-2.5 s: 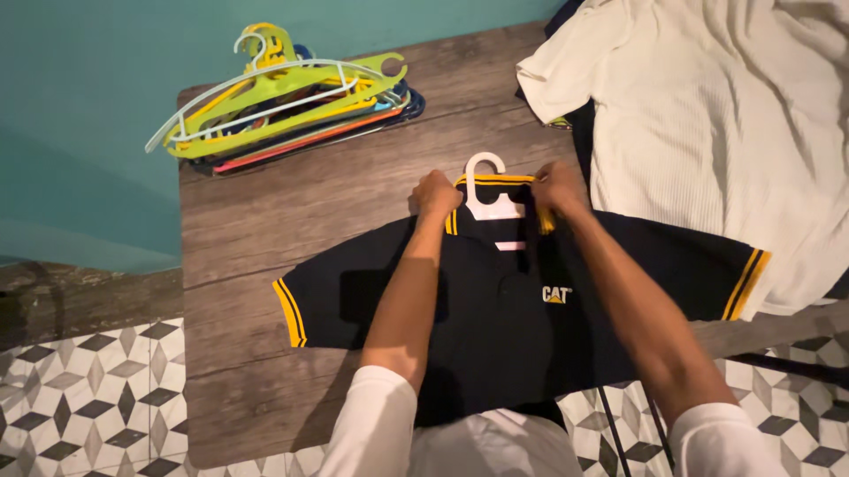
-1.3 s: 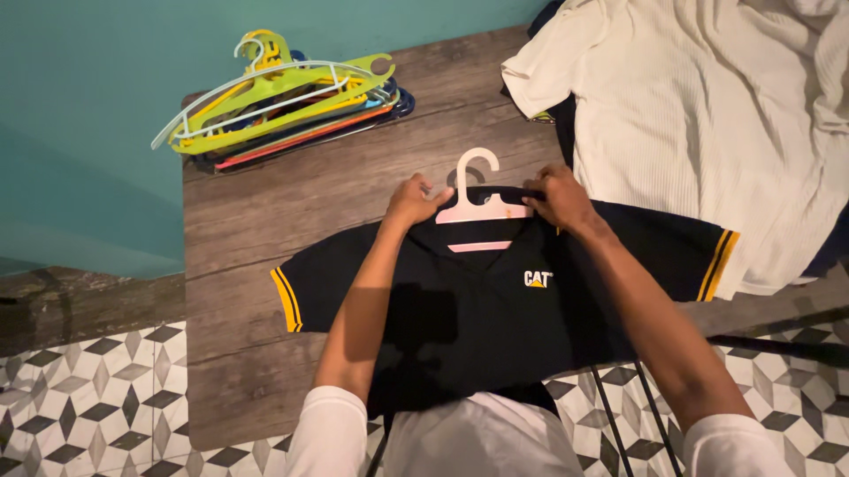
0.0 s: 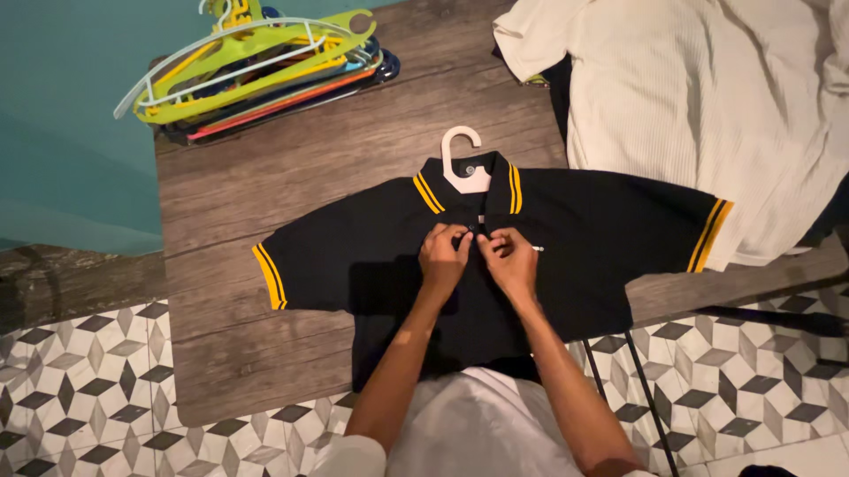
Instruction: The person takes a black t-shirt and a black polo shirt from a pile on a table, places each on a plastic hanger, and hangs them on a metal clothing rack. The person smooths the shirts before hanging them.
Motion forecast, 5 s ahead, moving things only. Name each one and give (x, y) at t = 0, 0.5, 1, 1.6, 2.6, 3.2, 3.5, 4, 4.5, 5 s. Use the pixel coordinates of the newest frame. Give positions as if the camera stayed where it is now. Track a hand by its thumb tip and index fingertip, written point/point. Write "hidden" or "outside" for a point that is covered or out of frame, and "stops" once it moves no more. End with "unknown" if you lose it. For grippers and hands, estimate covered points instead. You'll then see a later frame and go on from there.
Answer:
left hand: (468, 235)/(463, 230) (475, 242)/(466, 230) (472, 234)/(467, 231) (474, 237)/(470, 231) (477, 235)/(471, 229) (471, 233)/(468, 228) (469, 232)/(465, 224) (468, 215)/(464, 211) (473, 211)/(470, 211) (473, 210)/(473, 209)
right hand: (483, 236)/(494, 236) (490, 226)/(493, 223) (490, 235)/(497, 227) (483, 236)/(488, 235) (485, 237)/(481, 228) (481, 232)/(489, 227) (481, 232)/(488, 229) (485, 216)/(491, 215) (485, 216)/(489, 212) (487, 216)/(491, 207)

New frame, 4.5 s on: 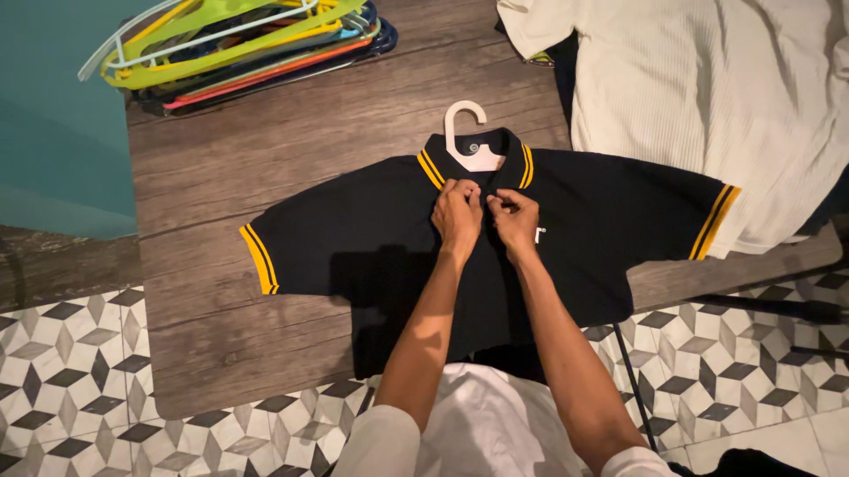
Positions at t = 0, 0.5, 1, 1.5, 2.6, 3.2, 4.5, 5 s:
black polo shirt with yellow trim: (487, 260) (488, 261) (487, 263) (489, 264) (490, 256) (488, 249) (484, 237) (492, 257)
white plastic hanger: (471, 152) (471, 152) (471, 152) (471, 152) (471, 152) (469, 153) (486, 127) (496, 149)
left hand: (477, 192)/(475, 191) (479, 190)/(480, 189) (490, 192)/(486, 188) (481, 190)/(479, 188) (476, 190)/(466, 187) (440, 181)/(425, 154) (460, 140)/(446, 117) (459, 161)/(445, 134)
right hand: (489, 198)/(492, 194) (491, 198)/(495, 189) (496, 196)/(500, 186) (491, 196)/(494, 193) (491, 192)/(491, 186) (484, 162)/(486, 145) (491, 142)/(506, 106) (634, 193)/(657, 182)

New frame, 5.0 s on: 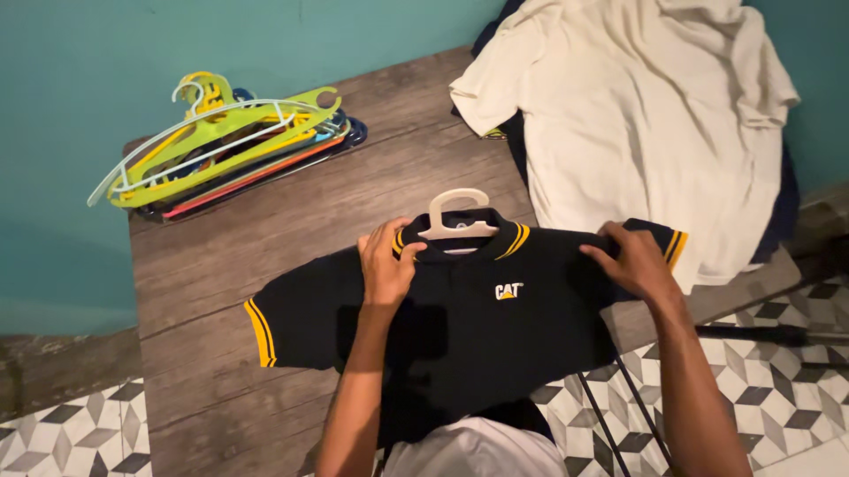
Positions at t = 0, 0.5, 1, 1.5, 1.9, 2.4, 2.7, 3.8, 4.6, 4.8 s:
black polo shirt with yellow trim: (467, 325) (475, 331) (530, 353) (584, 381) (638, 384) (839, 463) outside outside outside outside
white plastic hanger: (456, 225) (505, 252) (630, 319) (758, 388) outside outside outside outside outside outside
left hand: (423, 242)/(408, 221) (469, 264)/(456, 239) (584, 317)/(580, 294) (682, 386)/(686, 350) (676, 355)/(663, 332) outside/(770, 447) outside outside outside outside
right hand: (584, 248)/(602, 236) (658, 333)/(684, 327) (604, 342)/(627, 320) (731, 373)/(726, 364) (848, 419)/(834, 413) outside outside outside outside outside

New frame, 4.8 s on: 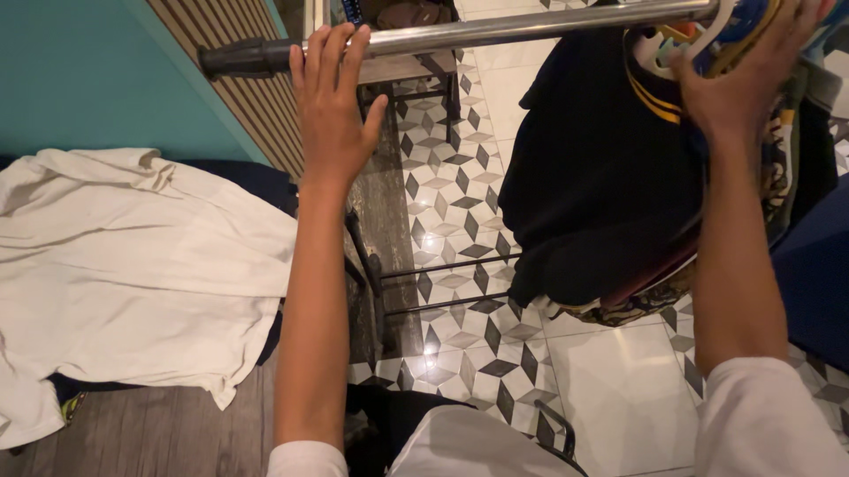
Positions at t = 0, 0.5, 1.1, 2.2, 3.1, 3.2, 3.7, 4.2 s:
black polo shirt with yellow trim: (597, 166) (582, 167) (561, 177) (518, 260) stops
white plastic hanger: (683, 46) (671, 46) (641, 52) (657, 54) hidden hidden hidden hidden
left hand: (383, 100)/(363, 30) (401, 102)/(353, 30) (391, 112)/(351, 31) (381, 138)/(351, 60) (268, 411)/(237, 392) (266, 434)/(235, 417) (276, 448)/(246, 434) (270, 452)/(241, 443)
right hand: (688, 74)/(788, 4) (670, 65)/outside (628, 95)/(731, 13) (645, 115)/(681, 71) (380, 322)/(375, 297) (360, 346)/(352, 322) (270, 370)/(260, 352) (257, 392)/(247, 356)

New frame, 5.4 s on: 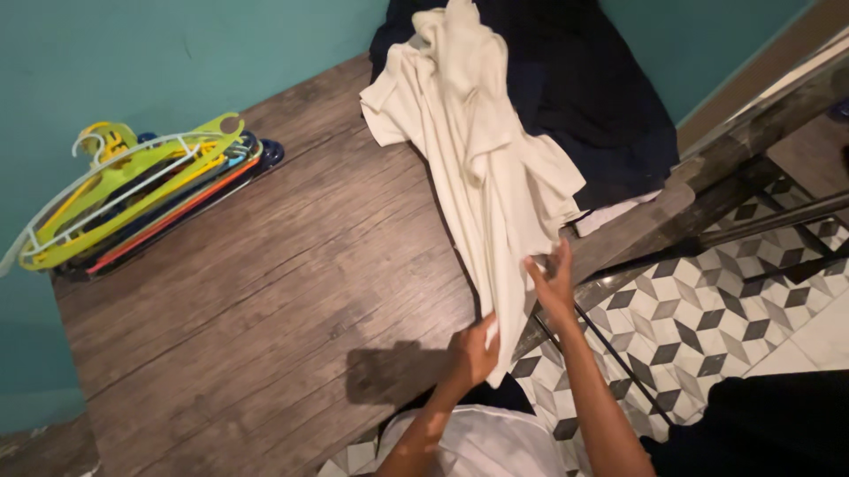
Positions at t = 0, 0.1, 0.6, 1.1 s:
cream ribbed shirt: (480, 166) (474, 170) (468, 216) (445, 291)
left hand: (498, 334)/(498, 309) (505, 350)/(506, 325) (435, 297)/(416, 278) (441, 350)/(423, 328)
right hand: (528, 260)/(562, 240) (502, 259)/(533, 232) (454, 350)/(458, 330) (477, 331)/(474, 321)

